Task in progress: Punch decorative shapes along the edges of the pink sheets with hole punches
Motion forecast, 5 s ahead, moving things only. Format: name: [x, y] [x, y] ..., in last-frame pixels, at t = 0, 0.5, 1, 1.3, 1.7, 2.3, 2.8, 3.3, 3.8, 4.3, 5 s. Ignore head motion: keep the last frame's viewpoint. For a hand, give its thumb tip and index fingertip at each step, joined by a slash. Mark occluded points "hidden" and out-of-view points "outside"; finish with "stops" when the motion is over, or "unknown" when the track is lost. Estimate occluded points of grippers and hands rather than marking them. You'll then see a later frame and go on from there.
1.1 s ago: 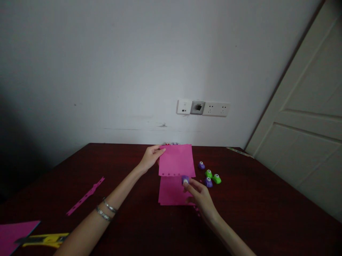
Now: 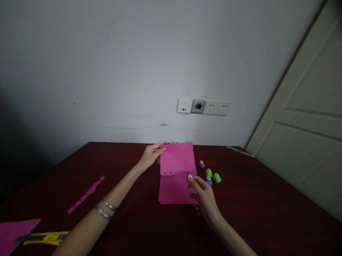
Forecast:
pink paper sheet with punched edge: [177, 159] [178, 159] [180, 161] [181, 162] [181, 162] [181, 163] [182, 163] [182, 163] stops
left hand: [166, 149]/[167, 148] [166, 149]/[167, 148] [168, 150]/[170, 150] [169, 152]/[171, 150] [169, 152]/[171, 151] [170, 152]/[171, 152] [169, 153]/[171, 152] [170, 153]/[171, 153] stops
right hand: [189, 178]/[187, 179] [190, 178]/[189, 180] [190, 178]/[188, 184] [191, 178]/[188, 184] [191, 178]/[187, 183] [192, 178]/[188, 182] [192, 178]/[188, 182] [192, 178]/[189, 184] [193, 178]/[190, 184] stops

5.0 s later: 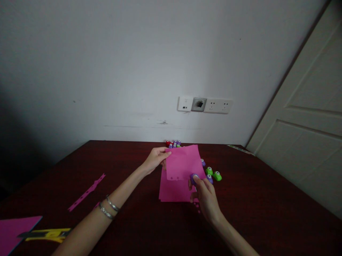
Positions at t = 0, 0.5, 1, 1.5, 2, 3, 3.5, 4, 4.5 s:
left hand: [172, 153]/[174, 153] [172, 153]/[173, 153] [173, 154]/[174, 155] [174, 155]/[175, 156] [174, 154]/[176, 153] [173, 154]/[176, 155] [173, 154]/[175, 155] [173, 156]/[175, 159] [174, 157]/[173, 164]

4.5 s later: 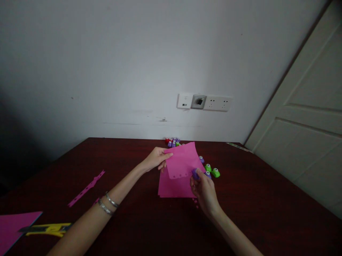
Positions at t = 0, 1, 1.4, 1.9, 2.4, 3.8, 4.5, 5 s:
pink paper sheet with punched edge: [184, 161] [188, 166] [186, 165] [177, 154] [168, 154] [175, 182] [182, 184] [182, 184]
small purple craft punch: [196, 174] [199, 176] [199, 175] [188, 176] [196, 169] [221, 170] stops
left hand: [173, 155]/[172, 161] [176, 158]/[174, 163] [176, 159]/[175, 163] [168, 149]/[169, 151] [162, 147]/[162, 150] [165, 166]/[163, 170] [163, 159]/[163, 161] [166, 147]/[165, 145]
right hand: [196, 170]/[193, 180] [200, 171]/[198, 181] [199, 171]/[197, 180] [190, 173]/[185, 173] [197, 167]/[194, 167] [220, 169]/[221, 168] [221, 170]/[221, 168] [229, 165]/[225, 163]

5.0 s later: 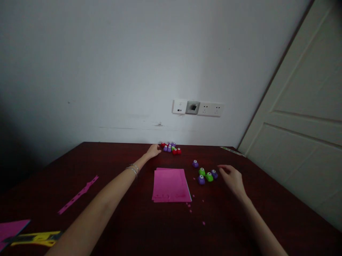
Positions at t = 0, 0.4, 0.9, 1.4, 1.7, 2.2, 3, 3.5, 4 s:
small purple craft punch: [166, 149] [166, 149] [166, 148] [168, 150] [177, 166] [184, 174] [192, 186] stops
left hand: [162, 152]/[161, 149] [168, 150]/[165, 148] [167, 150]/[165, 150] [168, 153]/[168, 153] [175, 169]/[176, 169] [181, 176]/[184, 173] [160, 171]/[160, 167] [160, 172]/[158, 169] [161, 172]/[157, 173]
right hand: [221, 169]/[218, 167] [219, 169]/[216, 167] [217, 169]/[215, 168] [199, 171]/[195, 170] [181, 177]/[179, 179] [183, 174]/[181, 179] [195, 184]/[192, 188] [194, 185]/[193, 189] [193, 185]/[193, 191]

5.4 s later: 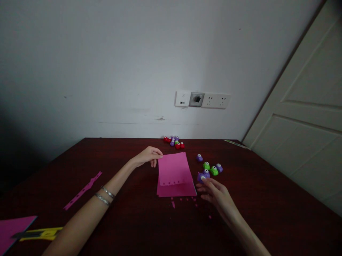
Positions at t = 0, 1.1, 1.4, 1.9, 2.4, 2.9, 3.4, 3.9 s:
small purple craft punch: [201, 178] [198, 181] [198, 181] [197, 182] [197, 184] [197, 185] [198, 183] [198, 182]
right hand: [202, 179]/[201, 181] [199, 181]/[196, 185] [199, 181]/[196, 186] [198, 181]/[196, 187] [198, 181]/[196, 187] [197, 182]/[195, 188] [198, 182]/[197, 186] [199, 181]/[198, 183]

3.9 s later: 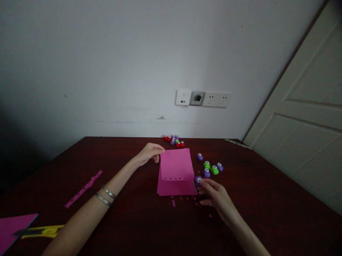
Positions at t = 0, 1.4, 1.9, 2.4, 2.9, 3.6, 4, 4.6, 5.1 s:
pink paper sheet with punched edge: [177, 164] [178, 162] [178, 162] [179, 162] [179, 162] [179, 163] [181, 166] [178, 170] [174, 176]
small purple craft punch: [198, 181] [197, 181] [196, 180] [196, 180] [198, 179] [197, 181] [196, 182] [193, 185] [188, 188]
left hand: [165, 151]/[166, 152] [164, 151]/[165, 151] [165, 151]/[166, 151] [165, 151]/[166, 152] [165, 151]/[167, 151] [166, 152]/[167, 152] [167, 154]/[167, 154] [166, 158]/[167, 159] [164, 165]/[164, 165]
right hand: [199, 180]/[198, 182] [199, 181]/[196, 183] [197, 182]/[194, 182] [198, 181]/[195, 181] [200, 180]/[197, 181] [197, 181]/[195, 182] [197, 182]/[194, 183] [194, 183]/[194, 186] [185, 183]/[190, 189]

